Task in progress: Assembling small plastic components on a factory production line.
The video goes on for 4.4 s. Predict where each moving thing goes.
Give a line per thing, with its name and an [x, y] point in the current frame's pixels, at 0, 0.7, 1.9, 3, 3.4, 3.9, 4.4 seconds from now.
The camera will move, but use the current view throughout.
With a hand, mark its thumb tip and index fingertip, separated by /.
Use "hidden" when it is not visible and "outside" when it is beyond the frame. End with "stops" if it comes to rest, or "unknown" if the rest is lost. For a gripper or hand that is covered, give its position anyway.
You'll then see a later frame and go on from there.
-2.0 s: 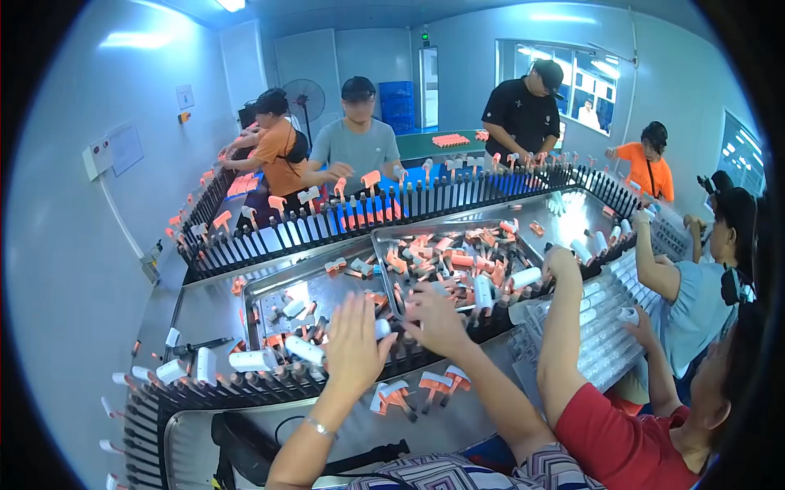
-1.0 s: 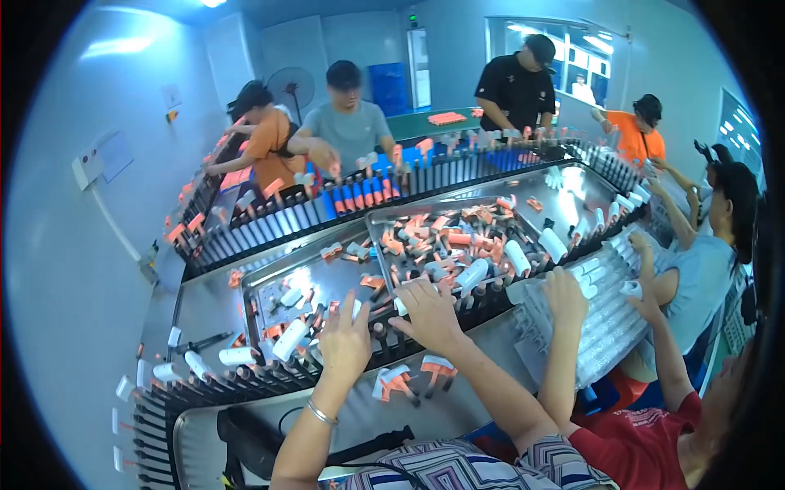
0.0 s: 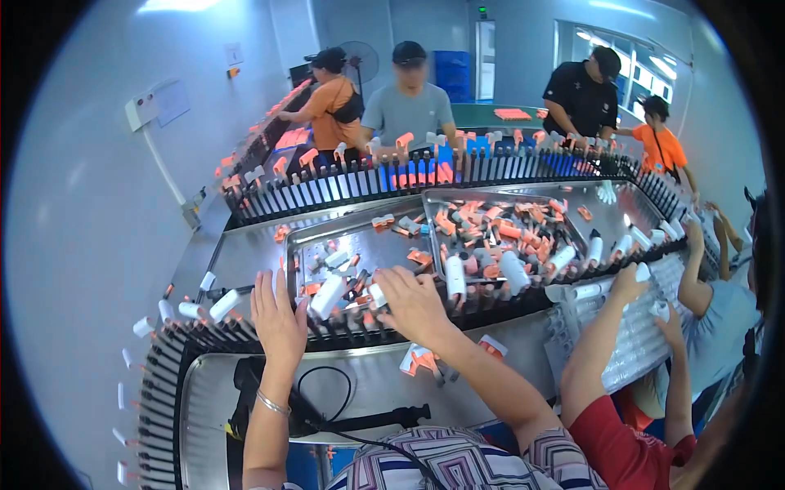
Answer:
left hand: [300, 305]/[279, 274] [384, 298]/[379, 295] [452, 281]/[440, 234] [464, 291]/[457, 263] [472, 282]/[465, 236] [478, 285]/[468, 281] [513, 272]/[513, 230]
right hand: [381, 318]/[382, 278] [414, 304]/[426, 265] [521, 234]/[555, 196] [487, 275]/[493, 250] [545, 233]/[580, 195] [484, 284]/[490, 255] [546, 227]/[569, 204]

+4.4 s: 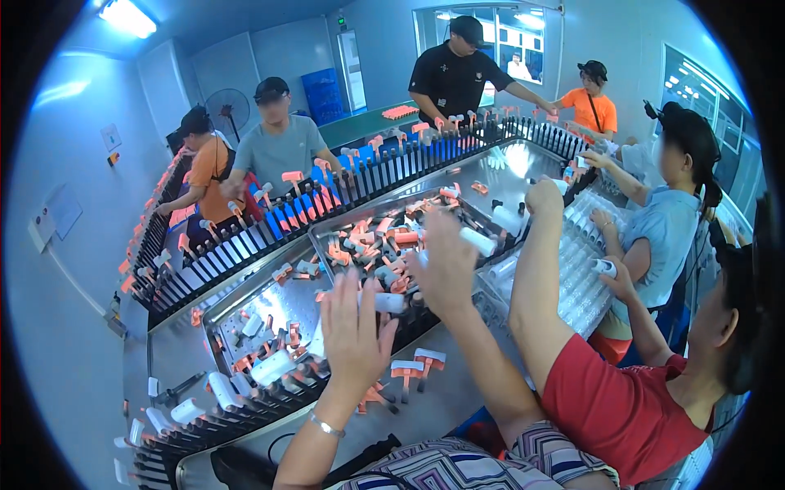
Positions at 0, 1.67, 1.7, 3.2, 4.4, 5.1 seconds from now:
right hand: [415, 251]/[434, 215] [353, 331]/[355, 309] [350, 339]/[351, 320] [374, 333]/[384, 296] [386, 301]/[401, 259] [370, 324]/[375, 292]

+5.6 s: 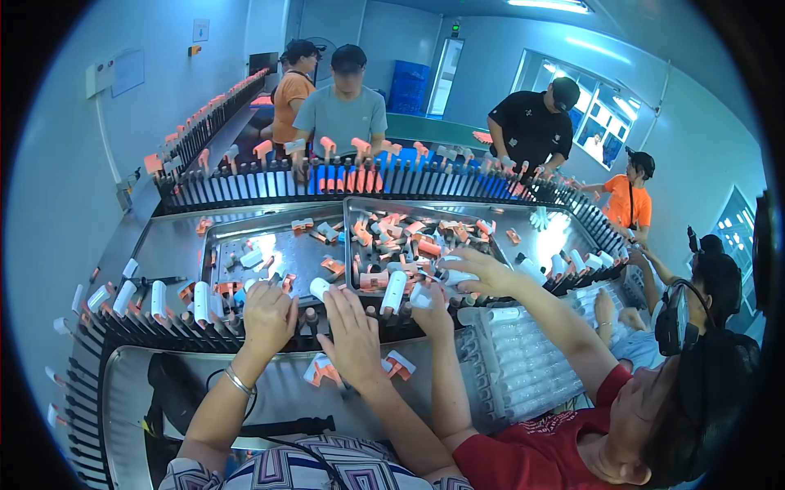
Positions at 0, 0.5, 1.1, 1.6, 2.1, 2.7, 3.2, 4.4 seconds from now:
white plastic shell: hidden hidden [281, 314] [321, 372] [183, 383] [94, 302] [59, 308] hidden
left hand: [295, 300]/[288, 304] [211, 295]/[205, 298] [227, 336]/[221, 318] [240, 386]/[238, 380] [184, 399]/[162, 367] [100, 317]/[90, 309] [61, 308]/[51, 295] [68, 300]/[52, 277]
right hand: [324, 339]/[328, 295] [272, 365]/[270, 323] [278, 325]/[283, 301] [313, 396]/[309, 375] [185, 387]/[179, 370] [121, 375]/[117, 356] [66, 316]/[60, 290] [76, 304]/[64, 268]

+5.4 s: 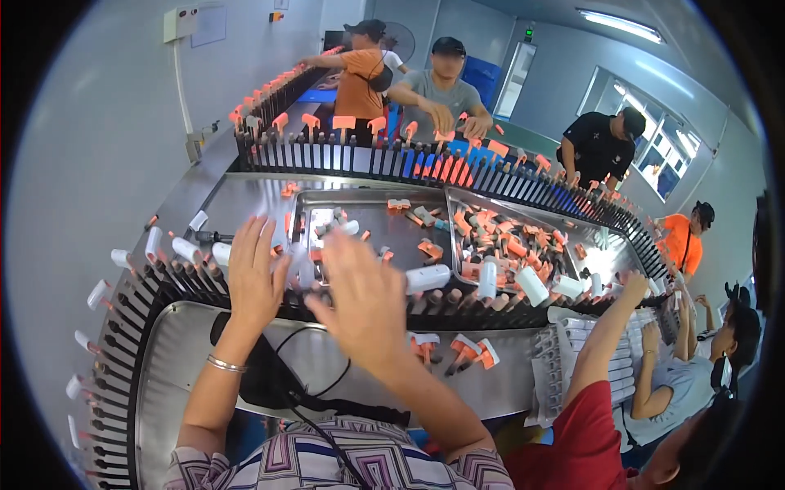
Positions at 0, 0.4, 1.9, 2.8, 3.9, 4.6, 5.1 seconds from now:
left hand: [289, 260]/[274, 226] [344, 285]/[335, 253] [462, 287]/[466, 248] [446, 286]/[444, 259] [357, 292]/[343, 254] [295, 276]/[281, 268] [358, 277]/[353, 259]
right hand: [320, 304]/[335, 242] [376, 320]/[386, 269] [509, 297]/[539, 256] [485, 301]/[516, 262] [419, 292]/[441, 253] [328, 314]/[331, 268] [396, 287]/[413, 250]

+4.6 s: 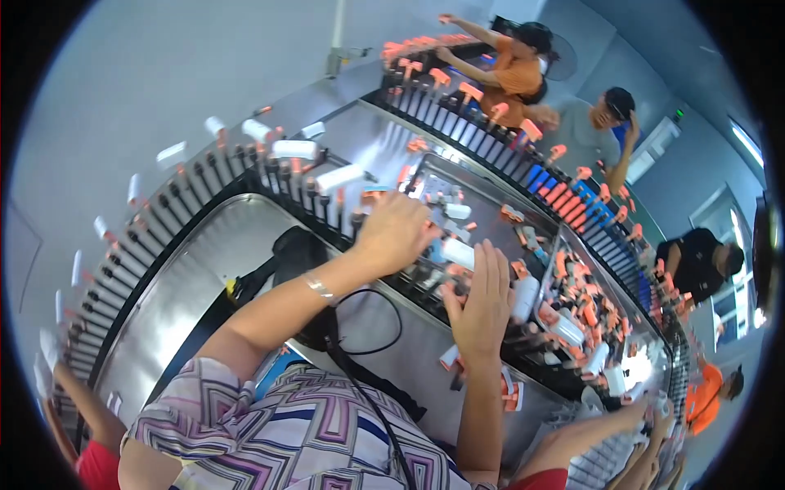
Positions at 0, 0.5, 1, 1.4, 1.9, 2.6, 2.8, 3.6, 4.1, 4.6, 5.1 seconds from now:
left hand: [434, 234]/[424, 219] [489, 268]/[494, 248] [527, 262]/[549, 225] [530, 294]/[530, 279] [574, 307]/[607, 281] [523, 299]/[549, 264] [582, 314]/[614, 285] [587, 312]/[616, 289] [542, 306]/[553, 291] [587, 336]/[618, 304] [528, 297]/[549, 279]
right hand: [448, 290]/[482, 247] [516, 296]/[549, 270] [565, 304]/[621, 279] [539, 318]/[573, 296] [617, 341]/[663, 324] [552, 338]/[596, 311] [620, 326]/[658, 312] [622, 332]/[666, 321] [550, 331]/[564, 318] [629, 336]/[661, 327] [552, 324]/[581, 303]

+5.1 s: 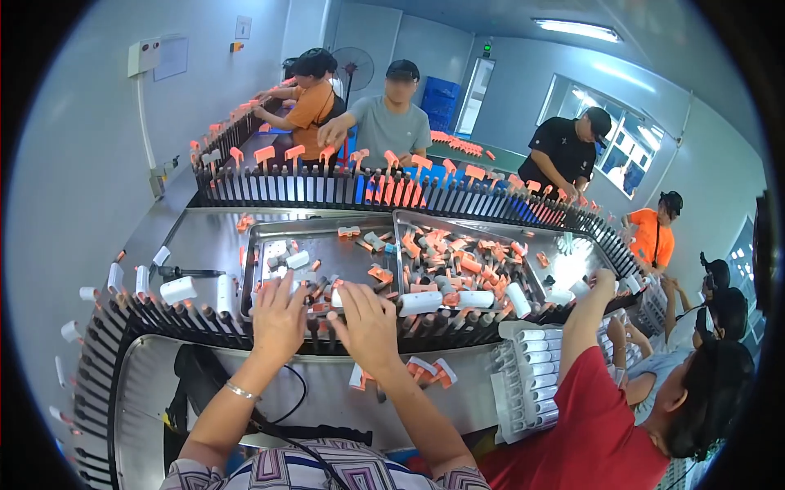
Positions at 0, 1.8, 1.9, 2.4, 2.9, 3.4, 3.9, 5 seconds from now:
orange plastic holder with dark stem: hidden hidden hidden hidden hidden [390, 272] [314, 267] hidden
left hand: [300, 312]/[303, 288] [322, 302]/[317, 298] [322, 310]/[320, 294] [381, 312]/[373, 309] [374, 298]/[372, 276] [392, 296]/[377, 292] [314, 274]/[308, 268] [266, 271]/[264, 260]
right hand: [336, 320]/[344, 288] [350, 316]/[355, 288] [352, 317]/[364, 285] [401, 308]/[406, 296] [402, 274]/[414, 253] [392, 276]/[397, 281] [431, 260]/[442, 260] [402, 262]/[410, 260]

